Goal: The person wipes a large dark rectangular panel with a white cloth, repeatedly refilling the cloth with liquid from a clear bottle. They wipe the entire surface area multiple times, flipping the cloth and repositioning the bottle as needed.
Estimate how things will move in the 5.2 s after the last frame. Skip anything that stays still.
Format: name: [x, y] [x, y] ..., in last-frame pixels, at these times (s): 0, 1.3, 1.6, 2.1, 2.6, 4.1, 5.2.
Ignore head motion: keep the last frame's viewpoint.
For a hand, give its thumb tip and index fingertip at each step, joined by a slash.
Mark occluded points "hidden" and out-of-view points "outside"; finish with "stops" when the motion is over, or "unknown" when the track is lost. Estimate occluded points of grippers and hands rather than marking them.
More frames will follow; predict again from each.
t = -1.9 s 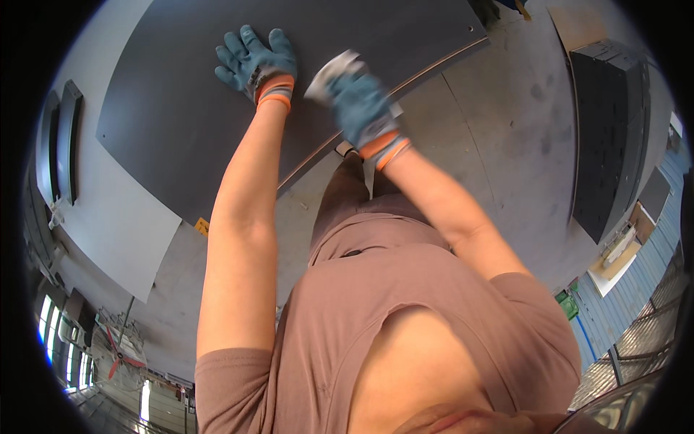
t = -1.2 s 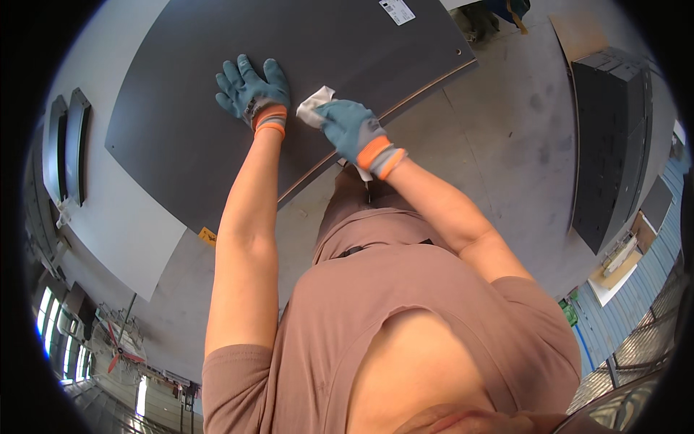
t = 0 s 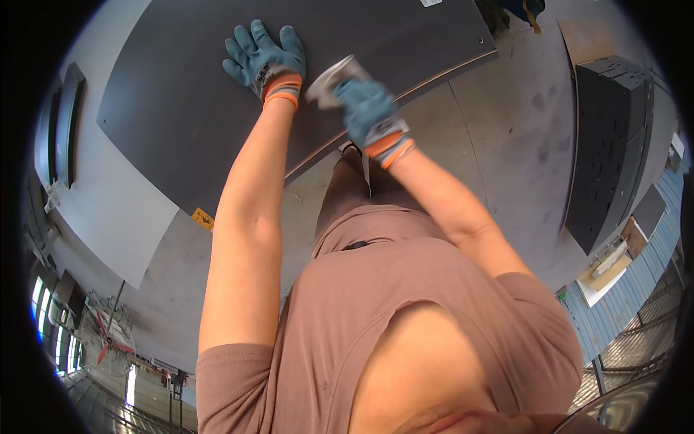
white cloth: [336, 80] [406, 34] outside [416, 36] [294, 104] [173, 175] [184, 200]
right hand: [352, 99]/[339, 92] [418, 55]/[409, 45] outside [414, 56]/[414, 42] [300, 122]/[291, 117] [187, 192]/[173, 183] [201, 215]/[184, 207]

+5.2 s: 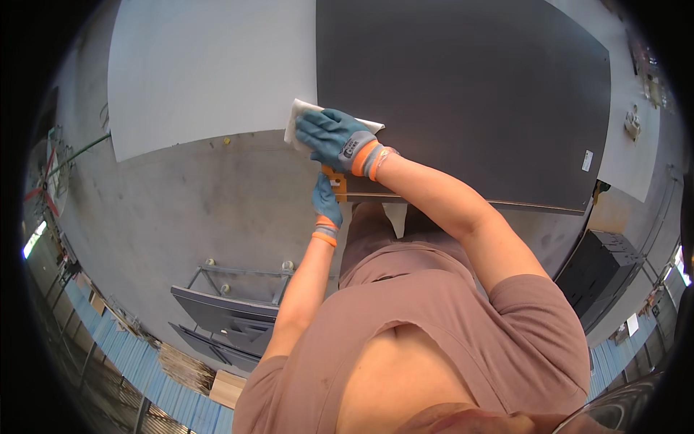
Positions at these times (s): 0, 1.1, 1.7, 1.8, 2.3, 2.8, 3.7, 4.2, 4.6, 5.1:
white cloth: [308, 123] [484, 83] [433, 126] [499, 71] [425, 141] [545, 151] [538, 33] [529, 38] [565, 95] [545, 59]
left hand: [319, 175]/[331, 170] [297, 178]/[296, 180] [414, 36]/[390, 14] [406, 37]/[382, 19] [417, 34]/[396, 18] [411, 35]/[384, 17] [416, 38]/[393, 18] [411, 43]/[389, 22] stops
right hand: [313, 154]/[299, 129] [480, 105]/[483, 86] [436, 144]/[428, 125] [498, 88]/[501, 75] [432, 163]/[421, 148] [530, 163]/[542, 151] [537, 51]/[542, 38] [528, 59]/[528, 46] [560, 110]/[565, 97] [548, 79]/[550, 63]

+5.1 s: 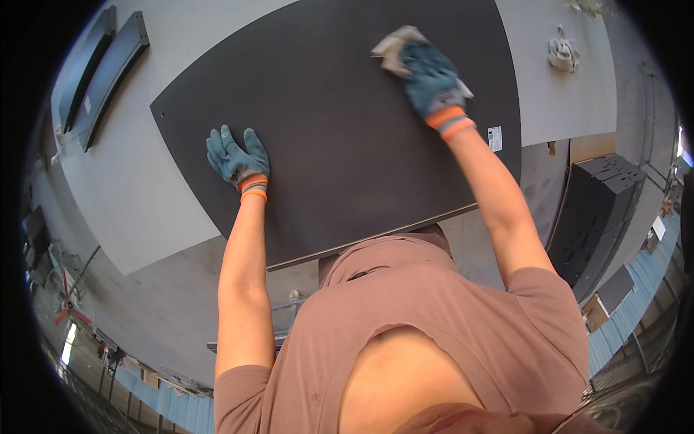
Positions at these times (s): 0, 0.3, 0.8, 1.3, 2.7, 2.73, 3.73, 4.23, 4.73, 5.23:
white cloth: [398, 50] [384, 43] [420, 52] [468, 53] [348, 88] [354, 74] [255, 147] [241, 157] [406, 18] [212, 207]
left hand: [250, 131]/[224, 126] [254, 128]/[226, 122] [253, 128]/[226, 123] [252, 128]/[225, 123] [252, 133]/[226, 127] [252, 132]/[226, 126] [210, 158]/[201, 149] [226, 239]/[226, 236] [241, 235]/[245, 234] [247, 234]/[253, 230]
right hand: [411, 71]/[405, 51] [391, 68]/[388, 45] [424, 75]/[424, 50] [450, 68]/[462, 45] [364, 113]/[352, 95] [371, 94]/[362, 75] [259, 177]/[256, 150] [254, 181]/[246, 154] [381, 30]/[404, 16] [222, 219]/[204, 216]

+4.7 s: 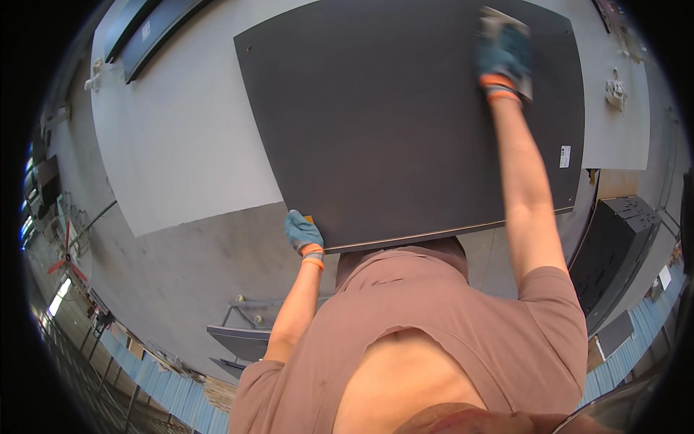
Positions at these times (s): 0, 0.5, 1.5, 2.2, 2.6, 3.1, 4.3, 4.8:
white cloth: [505, 33] [273, 171] [281, 173] [258, 106] [296, 168] [278, 129] [278, 115] [279, 123]
left hand: [293, 211]/[295, 213] [298, 212]/[303, 210] [301, 209]/[309, 211] [299, 208]/[307, 209] [300, 207]/[309, 208] [305, 205]/[313, 205] stops
right hand: [483, 37]/[501, 30] [282, 187]/[261, 180] [294, 180]/[276, 171] [278, 126]/[263, 114] [305, 156]/[301, 133] [281, 123]/[293, 114] [294, 130]/[289, 125] [296, 132]/[291, 130]

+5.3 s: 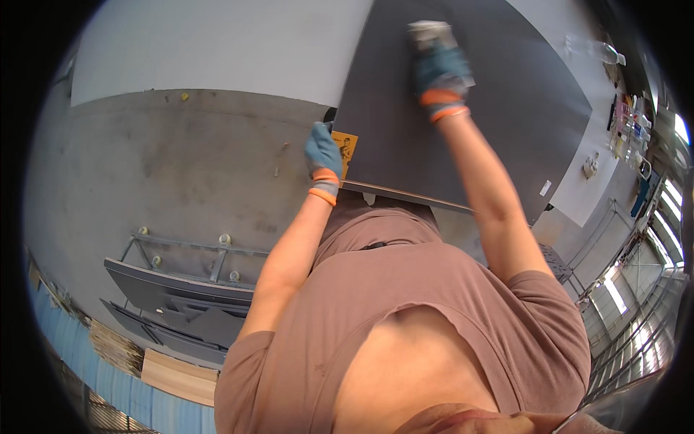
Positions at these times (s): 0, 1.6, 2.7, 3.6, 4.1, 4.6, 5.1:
white cloth: [433, 38] [565, 133] [584, 119] outside [345, 136] [388, 26] [384, 26]
left hand: [319, 122]/[333, 129] [275, 149]/[267, 144] [267, 148]/[262, 147] [307, 154]/[314, 155] [286, 143]/[296, 143] [300, 137]/[315, 144] [307, 136]/[322, 146]
right hand: [420, 57]/[421, 55] [551, 135]/[552, 136] [585, 114]/[580, 120] [366, 3]/outside [347, 162]/[335, 157] [385, 44]/[384, 34] [389, 45]/[386, 36]

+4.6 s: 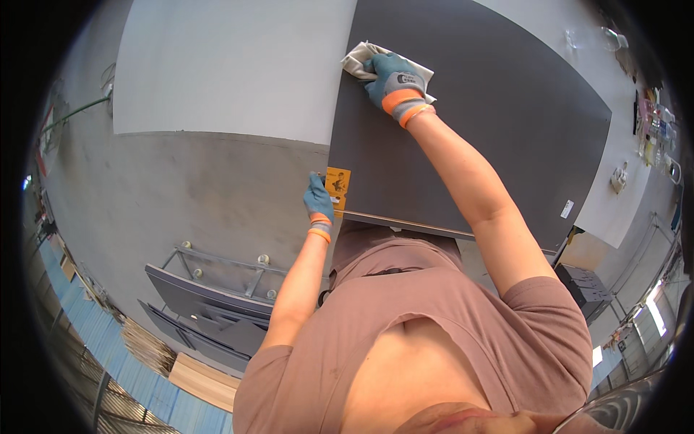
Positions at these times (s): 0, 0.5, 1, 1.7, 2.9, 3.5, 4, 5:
white cloth: [368, 61] [363, 62] [354, 59] [326, 130] [592, 204] [596, 211] [596, 205] [595, 195]
left hand: [311, 172]/[329, 177] [317, 171]/[334, 178] [321, 170]/[334, 177] [317, 171]/[333, 177] [276, 170]/[278, 169] [288, 139]/[277, 155] [290, 129]/[279, 140] [408, 203]/[411, 198]
right hand: [371, 78]/[370, 69] [375, 79]/[373, 70] [360, 72]/[367, 67] [340, 143]/[328, 134] [590, 201]/[588, 203] [570, 199]/[587, 197] [451, 251]/[449, 246] [590, 196]/[596, 192]

